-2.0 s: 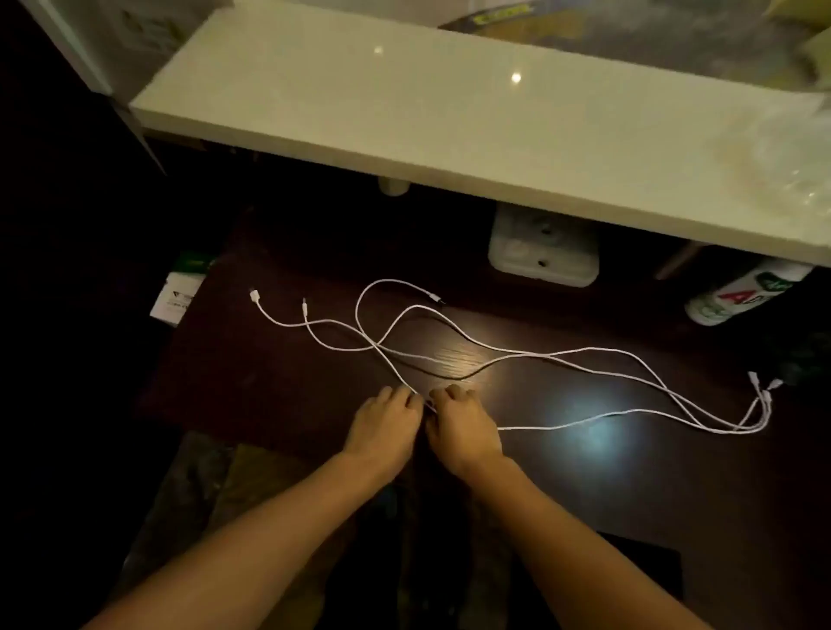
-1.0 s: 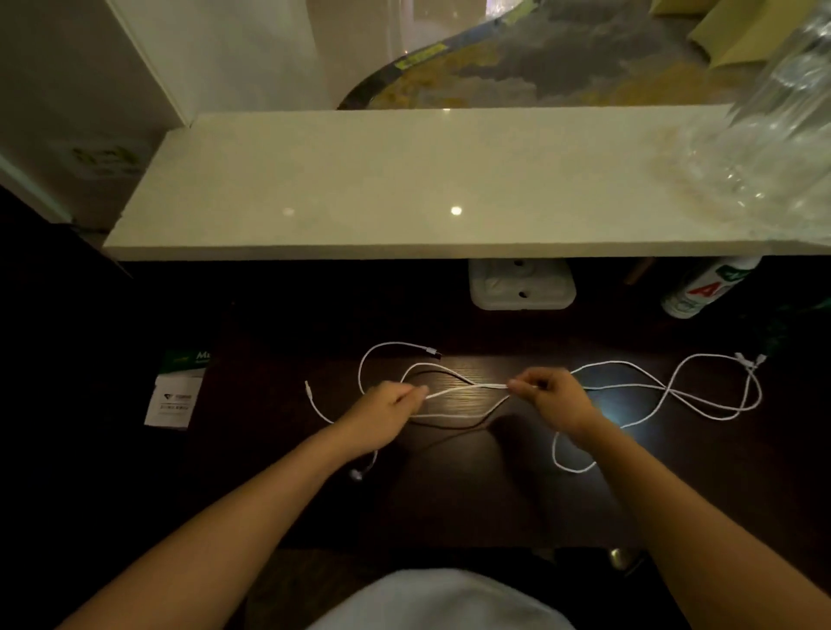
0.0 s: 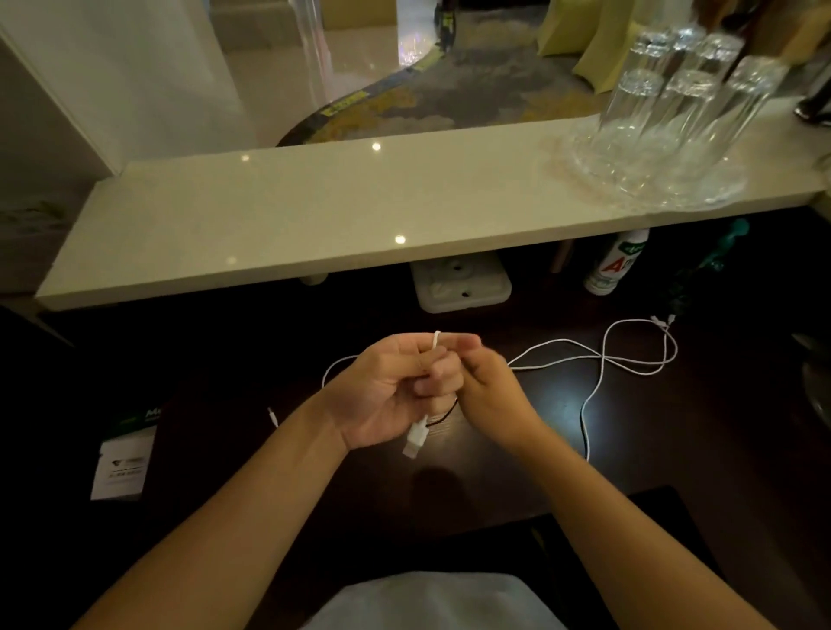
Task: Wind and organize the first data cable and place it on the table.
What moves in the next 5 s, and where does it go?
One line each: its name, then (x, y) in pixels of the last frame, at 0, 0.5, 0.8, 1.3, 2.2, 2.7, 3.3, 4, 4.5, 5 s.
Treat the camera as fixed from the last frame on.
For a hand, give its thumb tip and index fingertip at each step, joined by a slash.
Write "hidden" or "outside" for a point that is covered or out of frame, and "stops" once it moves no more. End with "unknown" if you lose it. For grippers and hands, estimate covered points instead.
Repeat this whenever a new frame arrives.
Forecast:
white USB data cable: (448, 383) (432, 421) (438, 435) (438, 427) (440, 439) (426, 412) (418, 429) (400, 388) (406, 392) (442, 422)
left hand: (451, 354)/(481, 352) (431, 404)/(447, 350) (431, 466)/(478, 436) (437, 459)/(492, 410) (425, 367)/(488, 445) (365, 336)/(473, 375) (402, 355)/(475, 402) (330, 317)/(434, 338) (366, 327)/(430, 345) (405, 348)/(495, 372)
right hand: (437, 356)/(422, 364) (428, 447)/(446, 466) (438, 405)/(443, 417) (445, 415)/(432, 416) (439, 384)/(449, 397) (442, 420)/(433, 424) (421, 429)/(435, 443) (417, 423)/(412, 448) (417, 443)/(420, 464) (429, 374)/(436, 393)

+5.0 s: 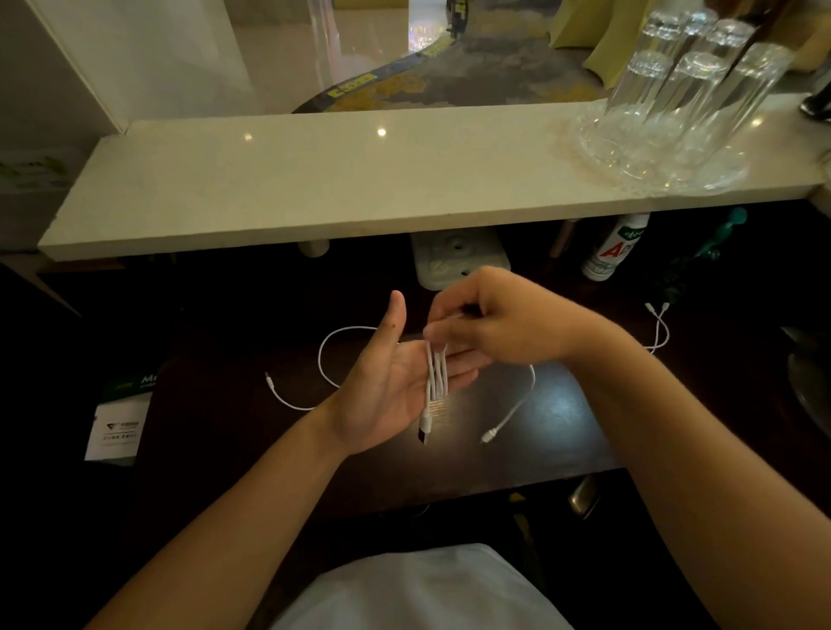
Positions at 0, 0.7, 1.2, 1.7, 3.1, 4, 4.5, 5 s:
white USB data cable: (436, 374) (441, 360) (408, 334) (431, 392) (384, 337) (402, 348) (404, 387) (416, 420)
left hand: (405, 298)/(490, 332) (380, 277)/(505, 330) (362, 266)/(438, 290) (406, 304)/(491, 359) (339, 271)/(428, 303) (398, 315)/(457, 334) (410, 342)/(448, 359) (425, 376)/(467, 407)
right hand: (426, 327)/(432, 346) (450, 342)/(440, 345) (419, 390)/(418, 414) (418, 354)/(429, 366) (404, 390)/(410, 416) (394, 365)/(400, 365) (394, 381)/(403, 364) (410, 425)/(394, 383)

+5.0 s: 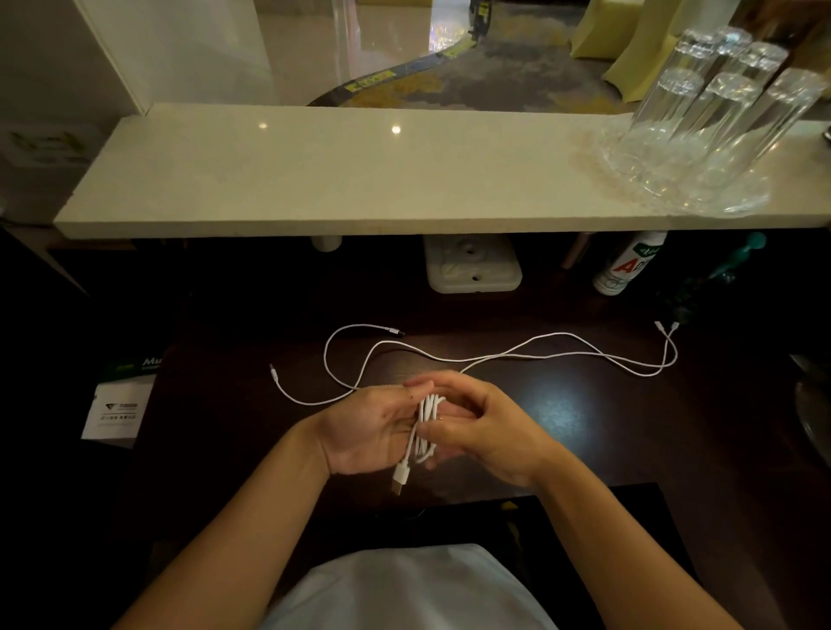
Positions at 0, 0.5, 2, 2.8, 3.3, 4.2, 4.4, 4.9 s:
white USB data cable: (426, 426) (427, 446) (424, 401) (415, 410) (417, 415) (419, 427) (427, 427) (450, 429)
left hand: (438, 382)/(477, 416) (456, 384)/(469, 427) (427, 391)/(433, 383) (435, 402)/(439, 395) (424, 403)/(434, 404) (431, 413)/(440, 428) (433, 419)/(443, 427) (446, 412)/(464, 422)
right hand: (419, 430)/(405, 387) (421, 434)/(416, 404) (430, 394)/(430, 388) (434, 414)/(427, 397) (422, 437)/(409, 423) (426, 433)/(420, 435) (433, 428)/(433, 426) (446, 416)/(445, 423)

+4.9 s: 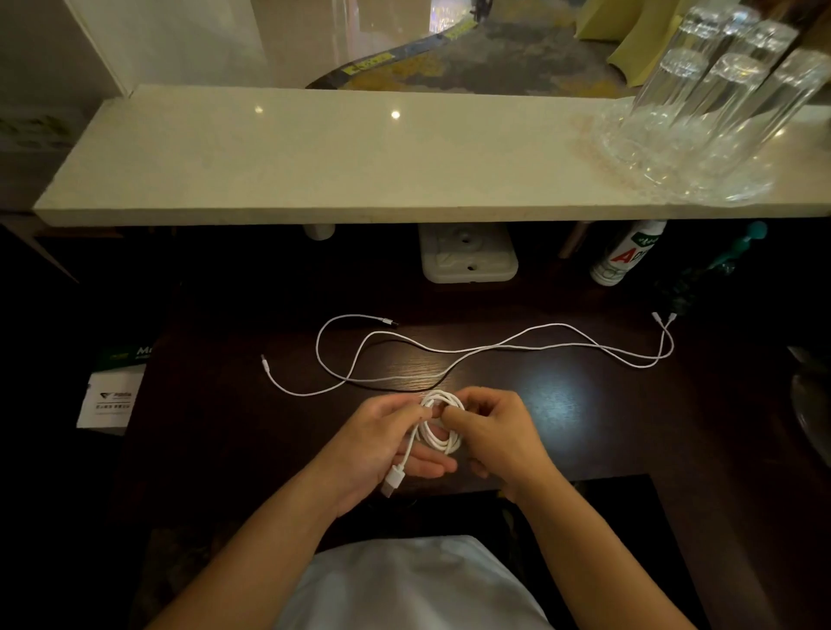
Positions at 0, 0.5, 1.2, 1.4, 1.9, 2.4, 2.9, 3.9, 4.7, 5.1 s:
white USB data cable: (439, 422) (423, 404) (408, 414) (416, 416) (423, 411) (421, 432) (425, 418) (401, 416) (397, 434) (395, 444)
left hand: (435, 406)/(453, 415) (414, 392)/(423, 397) (417, 396)/(420, 397) (422, 397)/(430, 403) (417, 402)/(423, 396) (418, 406)/(422, 396) (427, 417)/(426, 394) (404, 376)/(403, 394) (377, 404)/(379, 431) (392, 438)/(397, 429)
right hand: (435, 410)/(434, 417) (440, 434)/(430, 424) (430, 414)/(422, 406) (422, 408)/(415, 410) (426, 408)/(413, 404) (424, 410)/(407, 420) (423, 379)/(390, 405) (409, 371)/(405, 419) (419, 403)/(401, 424) (416, 422)/(394, 438)

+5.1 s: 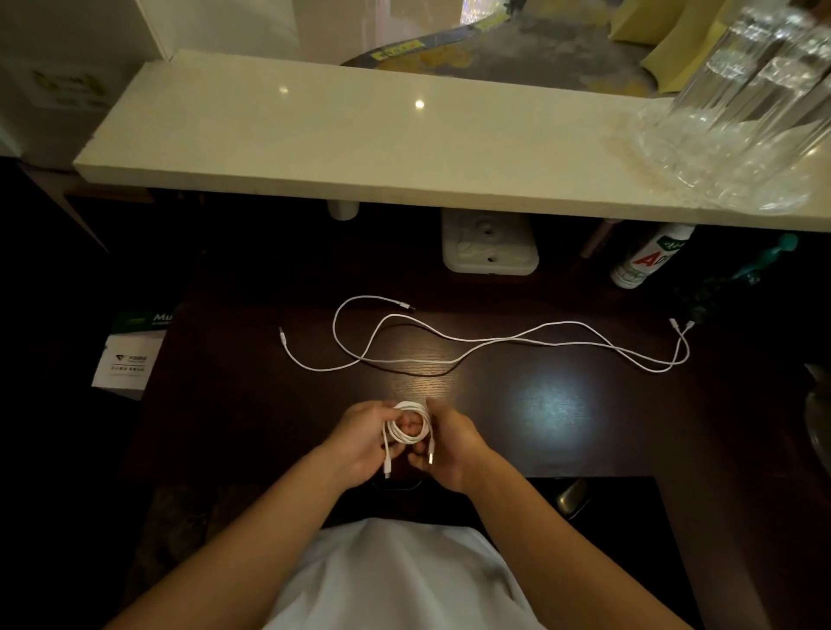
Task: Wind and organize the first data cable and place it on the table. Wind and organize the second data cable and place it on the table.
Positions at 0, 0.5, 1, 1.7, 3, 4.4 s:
white USB data cable: (408, 423) (390, 415) (388, 404) stops
white USB data cable: (480, 340) (480, 340) (480, 340) (469, 334) (439, 210) (467, 153)
left hand: (405, 417)/(411, 409) (378, 416)/(375, 400) (332, 371)/(342, 356) (318, 381)/(332, 372) (413, 29)/outside (517, 12)/(588, 51)
right hand: (429, 405)/(407, 418) (407, 425)/(389, 421) (433, 397)/(423, 409) (384, 366)/(371, 349) (479, 214)/(495, 246) (496, 145)/(507, 197)

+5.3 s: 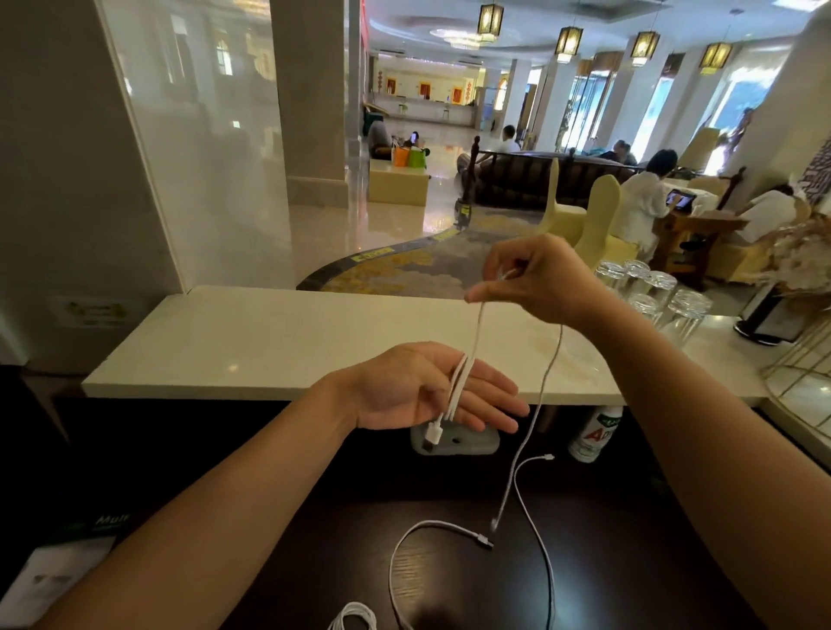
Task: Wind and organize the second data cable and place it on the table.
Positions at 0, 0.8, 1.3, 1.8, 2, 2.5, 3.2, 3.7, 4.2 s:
white USB data cable: (465, 370) (430, 380) (465, 422) (424, 400) (422, 404) (426, 467) (390, 423) (418, 475) (401, 464)
left hand: (451, 411)/(515, 394) (429, 394)/(456, 340) (446, 460)/(519, 423) (411, 336)/(472, 362) (403, 332)/(456, 364) (399, 364)/(487, 453) (363, 343)/(423, 393) (396, 373)/(465, 465) (378, 367)/(469, 449)
right hand: (467, 292)/(493, 288) (446, 430)/(474, 462) (458, 383)/(476, 370) (431, 451)/(423, 482) (429, 467)/(430, 489) (435, 384)/(451, 391) (417, 499)/(438, 535) (428, 400)/(430, 418) (419, 469)/(395, 464)

